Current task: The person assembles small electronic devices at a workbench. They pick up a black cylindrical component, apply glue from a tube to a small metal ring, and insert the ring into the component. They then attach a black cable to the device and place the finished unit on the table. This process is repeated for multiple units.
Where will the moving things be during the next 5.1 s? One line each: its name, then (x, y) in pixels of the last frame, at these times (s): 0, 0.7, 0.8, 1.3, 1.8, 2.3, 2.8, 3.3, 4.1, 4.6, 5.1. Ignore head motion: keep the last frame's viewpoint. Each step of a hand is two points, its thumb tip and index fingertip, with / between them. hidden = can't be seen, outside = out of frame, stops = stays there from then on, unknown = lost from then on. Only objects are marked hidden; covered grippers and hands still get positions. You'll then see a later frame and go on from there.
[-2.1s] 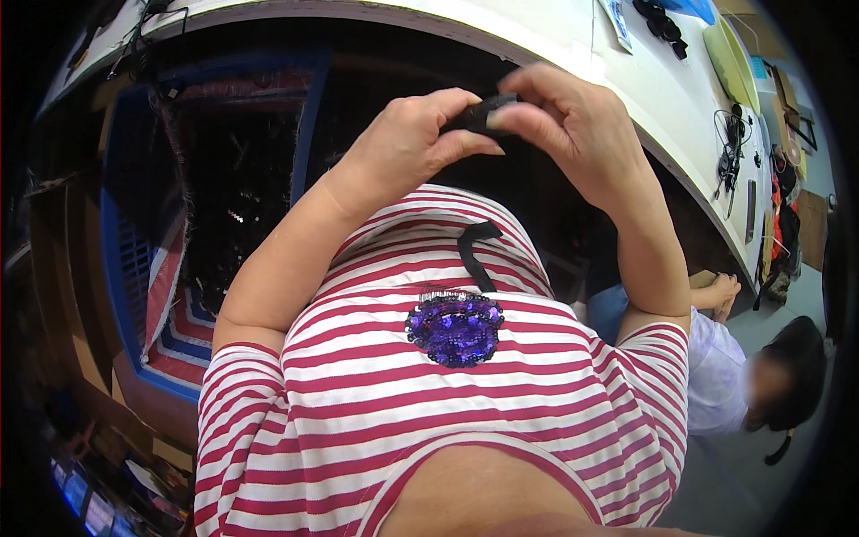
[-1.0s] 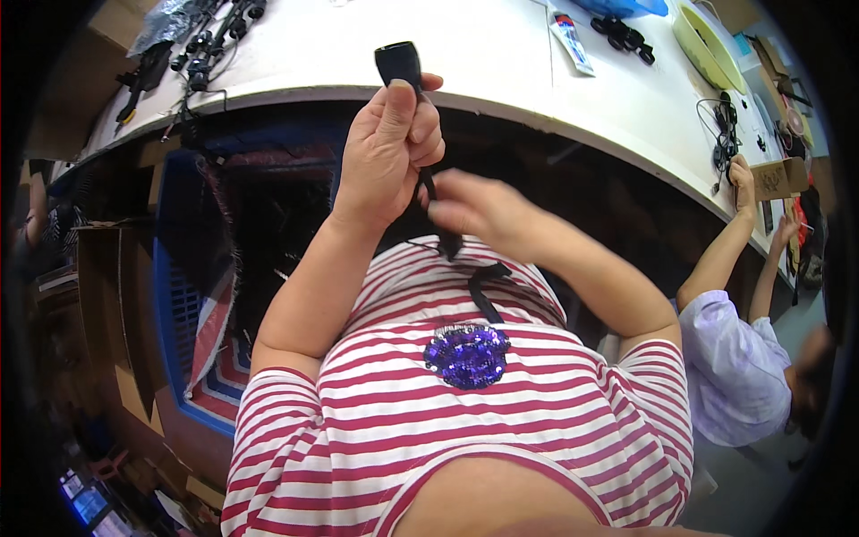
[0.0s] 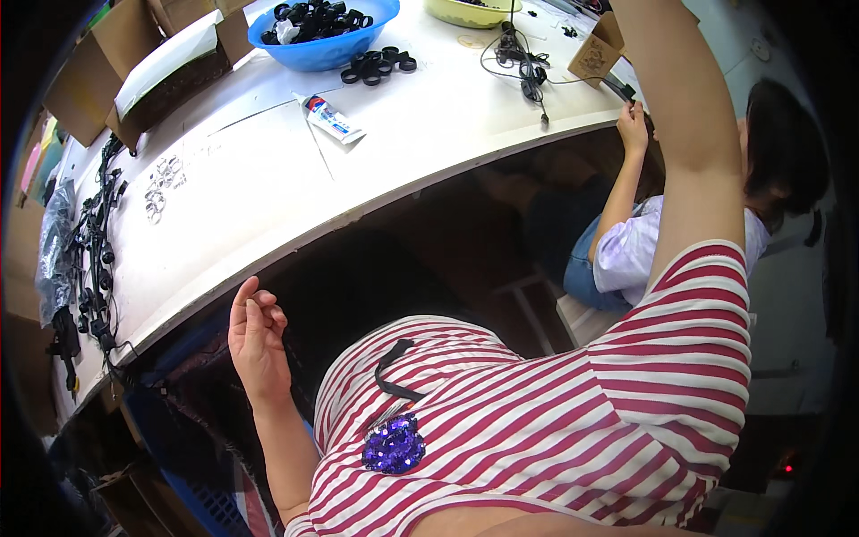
black gooseneck clip lamp with cable: (480, 77) (492, 59) (482, 69) stops
black gooseneck clip lamp with cable: hidden hidden hidden (78, 281) (80, 277) (46, 291) (225, 308) (251, 347) (201, 351) (245, 338) (280, 318)
left hand: (249, 303)/(255, 279) (257, 339)/(254, 323) (201, 349)/(193, 338) (119, 284)/(97, 285) (77, 267)/(83, 270) (48, 302)/(45, 279) (209, 319)/(208, 309) (147, 381)/(152, 342) (125, 434)/(108, 396) (194, 366)/(175, 325) (206, 351)/(194, 296)

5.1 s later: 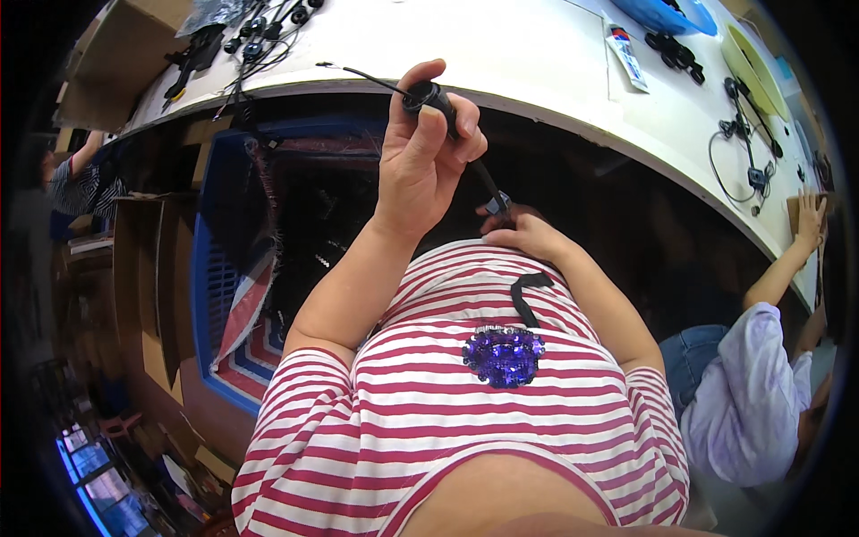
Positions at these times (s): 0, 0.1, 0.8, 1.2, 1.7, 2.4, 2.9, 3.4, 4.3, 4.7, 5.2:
black gooseneck clip lamp with cable: (474, 158) (467, 153) (501, 184) (534, 202) (545, 222) (556, 219) (517, 133) (305, 37) outside outside outside
left hand: (421, 113)/(443, 64) (418, 108)/(436, 56) (528, 209)/(539, 193) (463, 169)/(476, 165) (494, 168)/(496, 167) (510, 217)/(522, 176) (493, 190)/(505, 193) (302, 82)/(344, 65) outside outside outside
right hand: (489, 239)/(484, 210) (500, 221)/(495, 215) (495, 186)/(492, 172) (515, 183)/(514, 175) (525, 191)/(519, 194) (548, 186)/(539, 188) (587, 43)/(554, 28) (452, 246)/(447, 235) (439, 34)/(427, 18) (440, 53)/(423, 44) (433, 56)/(418, 46)

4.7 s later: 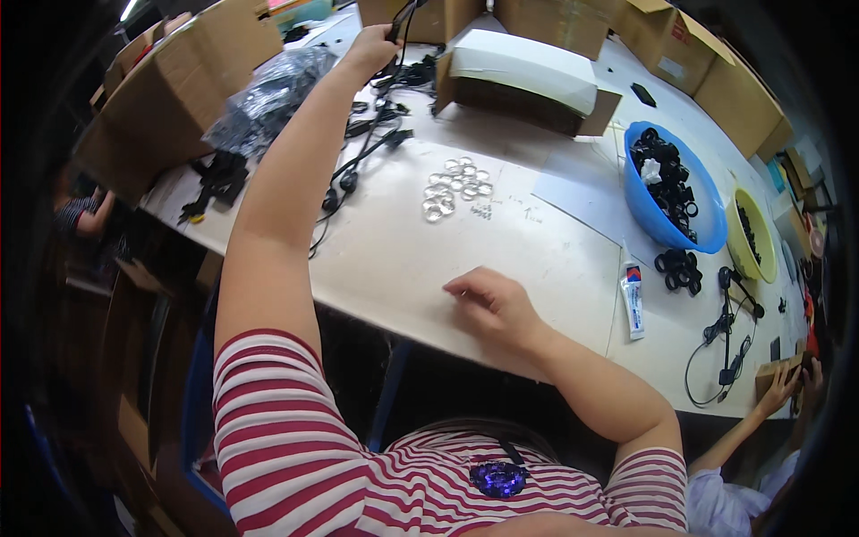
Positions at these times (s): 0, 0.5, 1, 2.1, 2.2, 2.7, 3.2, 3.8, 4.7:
black gooseneck clip lamp with cable: (397, 24) (429, 51) hidden (421, 83) (421, 83) hidden hidden hidden hidden
black gooseneck clip lamp with cable: hidden (291, 154) (291, 154) (269, 122) (266, 121) (422, 322) (443, 328) (483, 317) (419, 350)
black gooseneck clip lamp with cable: hidden hidden (308, 184) (308, 184) (308, 184) (308, 184) (290, 196) (236, 191) (278, 231)
left hand: (402, 49)/(404, 45) (422, 56)/(425, 36) (279, 122)/(277, 116) (267, 130)/(278, 134) (265, 133)/(277, 134) (383, 310)/(400, 293) (269, 264)/(248, 257) (237, 214)/(231, 204) (337, 320)/(332, 311)
right hand: (468, 302)/(454, 289) (462, 312)/(449, 299) (464, 297)/(452, 289) (465, 284)/(449, 276) (466, 279)/(454, 270) (456, 383)/(461, 333) (496, 369)/(489, 362) (534, 379)/(518, 361) (463, 410)/(458, 386)

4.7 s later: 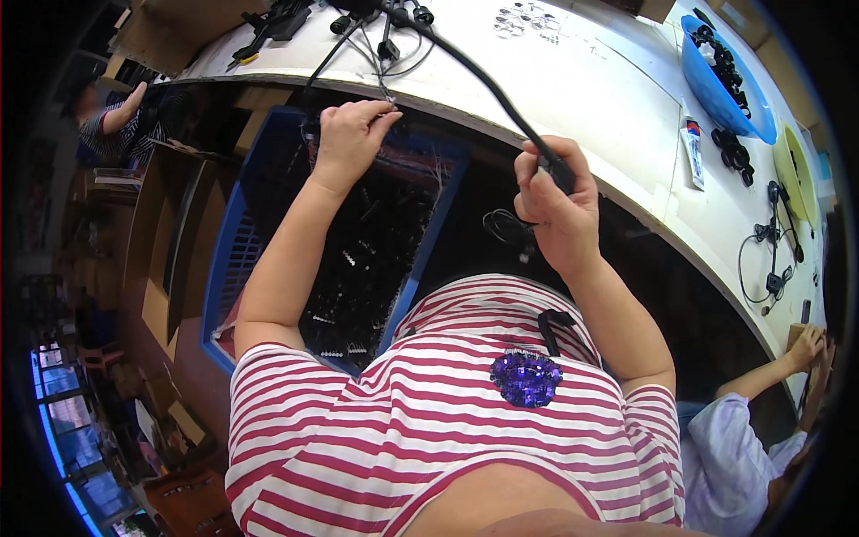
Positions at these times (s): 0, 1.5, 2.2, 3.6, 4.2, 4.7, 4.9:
black gooseneck clip lamp with cable: (494, 91) (499, 158) (567, 235) (590, 291) (591, 297) (574, 299) (587, 304)
left hand: (394, 116)/(389, 111) (483, 119)/(500, 70) (592, 261)/(601, 230) (554, 230)/(551, 225) (562, 235)/(562, 234) (560, 227)/(562, 231) (565, 241)/(560, 243)
right hand: (537, 168)/(531, 146) (557, 255)/(557, 252) (584, 241)/(586, 232) (581, 236)/(577, 241) (579, 243)/(572, 248) (582, 241)/(576, 232) (577, 252)/(572, 244)

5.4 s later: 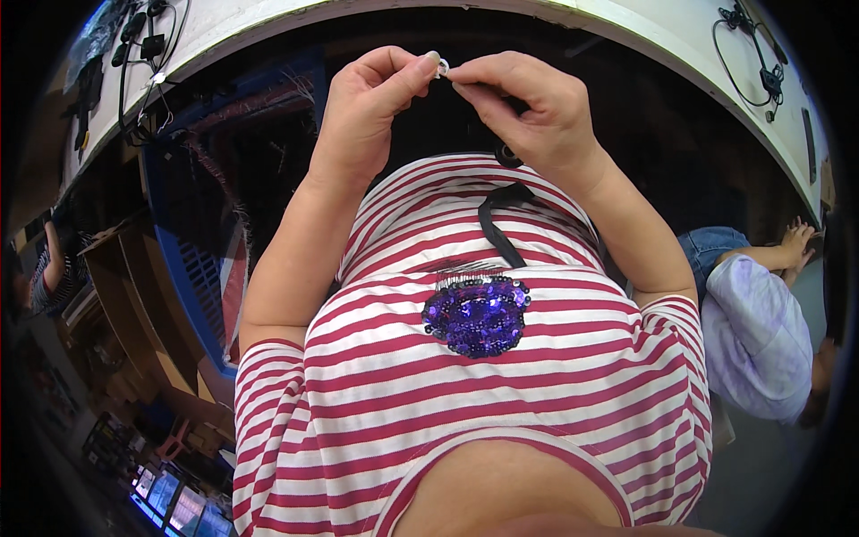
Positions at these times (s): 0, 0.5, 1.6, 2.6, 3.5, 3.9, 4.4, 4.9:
black gooseneck clip lamp with cable: (509, 152) (506, 153) (369, 74) (366, 80) (394, 45) (390, 38) (383, 24) (380, 41)
white glue tube: outside outside outside (459, 91) (484, 83) (481, 79) (560, 59) (602, 50)
left hand: (431, 61)/(433, 75) (424, 63)/(427, 82) (403, 74)/(393, 56) (435, 68)/(434, 45) (472, 60)/(463, 42) (468, 51)/(457, 36) (468, 48)/(458, 10) (449, 59)/(443, 27)
right hand: (471, 89)/(461, 73) (468, 87)/(459, 71) outside (463, 75)/(470, 77) (463, 45)/(495, 65) (458, 36)/(493, 52) outside/(519, 23) outside/(480, 36)

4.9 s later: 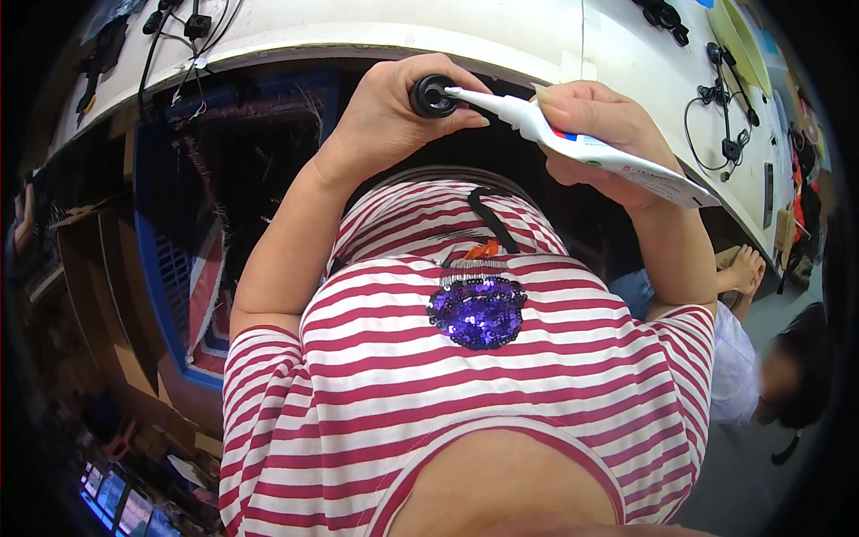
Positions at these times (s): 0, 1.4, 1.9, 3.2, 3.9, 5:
black gooseneck clip lamp with cable: (432, 98) (501, 83) (412, 29) (436, 70) (299, 50) (423, 36)
white glue tube: (597, 153) (600, 10) outside stops
small clear lens: hidden hidden hidden hidden outside (439, 19)
left hand: (483, 127)/(483, 99) (510, 105)/(530, 83) (433, 56)/(452, 7) (487, 75)/(469, 11) (288, 57)/(330, 13) (437, 57)/(444, 47)
right hand: (543, 94)/(524, 130) outside (521, 102)/(504, 97) (430, 160)/(430, 156) outside (450, 31)/(430, 5)

